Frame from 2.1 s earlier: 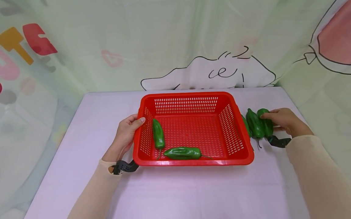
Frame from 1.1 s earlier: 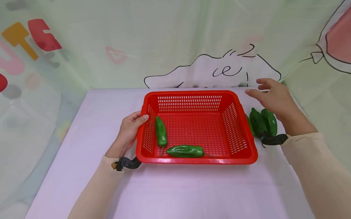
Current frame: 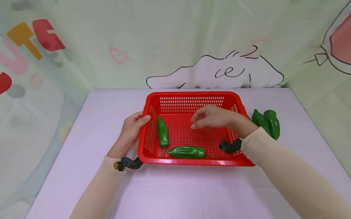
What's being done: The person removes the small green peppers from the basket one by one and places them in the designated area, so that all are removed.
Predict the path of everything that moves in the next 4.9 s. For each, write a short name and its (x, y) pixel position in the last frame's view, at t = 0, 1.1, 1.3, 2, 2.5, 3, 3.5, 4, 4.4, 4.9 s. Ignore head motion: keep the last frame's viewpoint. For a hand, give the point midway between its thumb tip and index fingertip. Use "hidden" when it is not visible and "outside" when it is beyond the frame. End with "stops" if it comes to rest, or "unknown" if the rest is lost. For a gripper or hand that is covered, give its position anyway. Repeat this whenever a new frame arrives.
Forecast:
small green pepper: (188, 152) (188, 152) (188, 152) (186, 152) (186, 140) (190, 126) (198, 116) (211, 108) (229, 102) (251, 100)
right hand: (200, 125) (194, 147) (195, 148) (195, 150) (194, 139) (199, 125) (208, 115) (222, 107) (239, 101) (262, 98)

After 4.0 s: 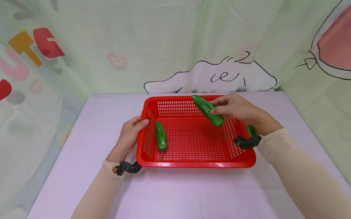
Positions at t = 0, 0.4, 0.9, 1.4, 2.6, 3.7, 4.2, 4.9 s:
small green pepper: (208, 111) (224, 105) (246, 102) (261, 105) (283, 119) hidden hidden (281, 125)
right hand: (218, 109) (234, 104) (255, 101) (271, 103) (294, 118) unknown

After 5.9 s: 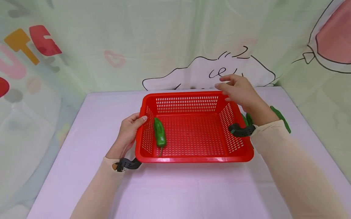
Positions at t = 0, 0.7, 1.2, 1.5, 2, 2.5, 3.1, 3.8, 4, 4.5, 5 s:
small green pepper: (160, 133) (160, 133) (160, 133) (160, 133) (160, 133) (160, 133) (164, 133) (173, 122) (176, 120) (186, 114) (199, 110)
right hand: (225, 81) (193, 97) (179, 109) (174, 118) (168, 128) (166, 132) (169, 131) (178, 120) (181, 117) (191, 110) (204, 106)

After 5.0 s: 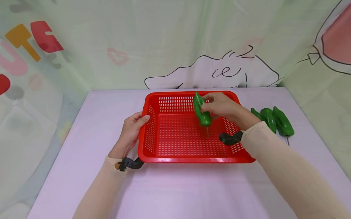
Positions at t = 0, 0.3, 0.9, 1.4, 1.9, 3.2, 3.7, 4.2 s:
small green pepper: (202, 110) (208, 109) (225, 104) (245, 102) (270, 105) hidden hidden hidden
right hand: (207, 106) (214, 104) (232, 98) (252, 96) (279, 99) unknown

